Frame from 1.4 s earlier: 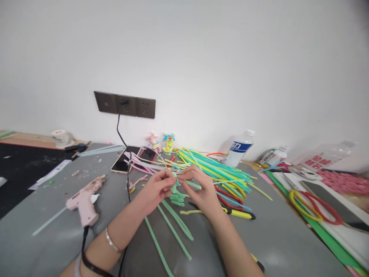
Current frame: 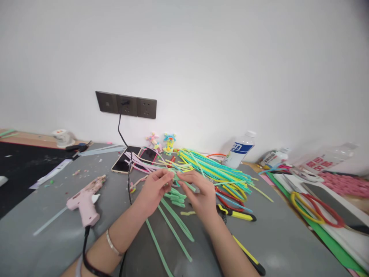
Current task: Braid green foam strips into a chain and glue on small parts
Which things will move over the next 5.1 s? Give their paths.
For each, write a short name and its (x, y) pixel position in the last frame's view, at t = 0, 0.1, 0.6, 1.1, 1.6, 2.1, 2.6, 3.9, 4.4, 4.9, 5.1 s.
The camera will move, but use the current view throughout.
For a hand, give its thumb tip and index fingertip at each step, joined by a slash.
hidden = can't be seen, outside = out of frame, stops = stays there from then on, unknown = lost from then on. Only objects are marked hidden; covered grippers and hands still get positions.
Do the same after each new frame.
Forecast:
left hand: (174, 172)/(169, 183) (174, 173)/(169, 183) (177, 180)/(174, 178) (177, 177)/(173, 175) (181, 183)/(176, 189) (179, 178)/(172, 184) (172, 171)/(166, 178) (176, 178)/(174, 176) (178, 181)/(175, 176) (178, 177)/(176, 176) (178, 175)/(175, 182)
right hand: (179, 181)/(176, 179) (181, 181)/(178, 181) (183, 182)/(180, 181) (180, 180)/(181, 183) (185, 175)/(183, 179) (185, 175)/(185, 180) (181, 178)/(176, 181) (183, 178)/(175, 176) (181, 178)/(179, 179) (181, 177)/(181, 178) (181, 176)/(181, 181)

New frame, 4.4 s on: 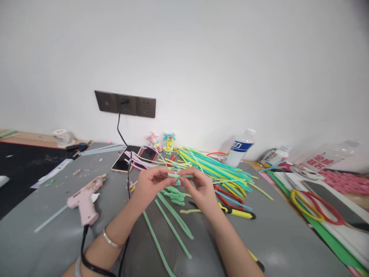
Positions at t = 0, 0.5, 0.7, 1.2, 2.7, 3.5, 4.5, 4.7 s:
left hand: (178, 180)/(174, 175) (177, 175)/(175, 175) (177, 174)/(174, 180) (178, 177)/(178, 178) (177, 174)/(175, 181) (176, 175)/(175, 180) (177, 176)/(171, 185) (178, 179)/(175, 183)

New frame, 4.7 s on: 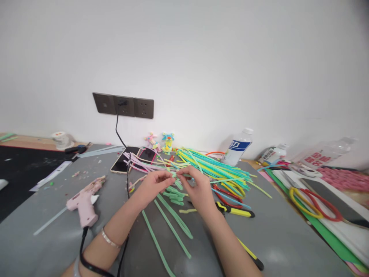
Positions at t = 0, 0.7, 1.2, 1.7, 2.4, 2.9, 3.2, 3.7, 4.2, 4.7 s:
left hand: (176, 179)/(174, 183) (178, 177)/(175, 180) (179, 179)/(173, 182) (176, 174)/(171, 179) (174, 173)/(169, 178) (175, 175)/(171, 174) (176, 176)/(172, 173) (175, 174)/(174, 173) (174, 174)/(173, 173) (173, 173)/(171, 171)

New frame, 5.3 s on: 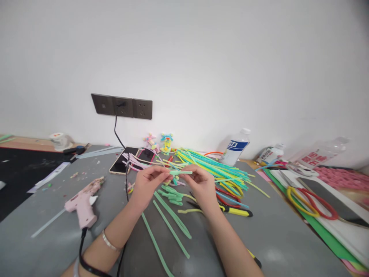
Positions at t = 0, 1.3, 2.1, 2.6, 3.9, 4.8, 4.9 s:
left hand: (170, 172)/(168, 172) (173, 175)/(172, 171) (173, 174)/(172, 175) (180, 184)/(180, 188) (176, 177)/(173, 183) (175, 179)/(171, 179) (174, 177)/(171, 178)
right hand: (180, 174)/(182, 175) (184, 169)/(186, 173) (171, 177)/(177, 185) (181, 169)/(184, 176) (181, 171)/(183, 178) (183, 169)/(184, 176) (183, 169)/(184, 176)

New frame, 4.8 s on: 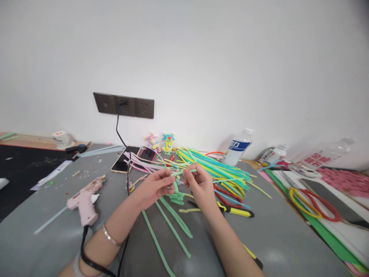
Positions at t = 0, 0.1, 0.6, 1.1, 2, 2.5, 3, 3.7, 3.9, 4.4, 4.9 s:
left hand: (177, 178)/(173, 178) (176, 176)/(172, 177) (172, 171)/(170, 173) (174, 173)/(171, 176) (173, 170)/(169, 174) (175, 177)/(174, 176) (174, 178)/(173, 179) (175, 174)/(173, 177) (178, 177)/(176, 180) (180, 185)/(177, 186) (179, 182)/(178, 184)
right hand: (185, 169)/(186, 176) (185, 168)/(186, 175) (180, 171)/(182, 180) (180, 176)/(176, 177) (175, 179)/(172, 183) (178, 176)/(185, 182) (178, 179)/(185, 183) (183, 171)/(182, 173) (180, 174)/(179, 179) (178, 175)/(178, 183) (178, 178)/(178, 176)

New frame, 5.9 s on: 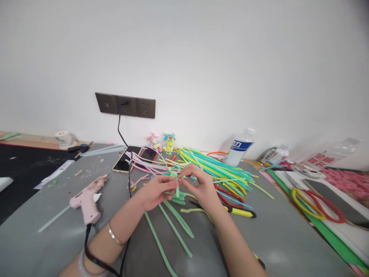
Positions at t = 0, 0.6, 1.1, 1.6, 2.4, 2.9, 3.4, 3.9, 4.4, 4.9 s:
twisted light green pipe cleaner: (176, 183) (177, 182) (176, 182) (175, 182) (176, 182) (174, 178) stops
left hand: (181, 182)/(178, 187) (180, 182)/(176, 187) (179, 178)/(170, 184) (179, 180)/(173, 184) (178, 179)/(170, 182) (175, 173)/(170, 178) (173, 170)/(169, 174) (176, 173)/(169, 181) (176, 180)/(177, 190) (176, 180)/(169, 190)
right hand: (179, 178)/(179, 179) (182, 173)/(178, 177) (181, 175)/(179, 179) (182, 177)/(179, 180) (181, 177)/(178, 181) (179, 180)/(173, 181) (177, 182)/(171, 180) (179, 178)/(175, 178) (178, 178)/(179, 183) (177, 179)/(179, 183)

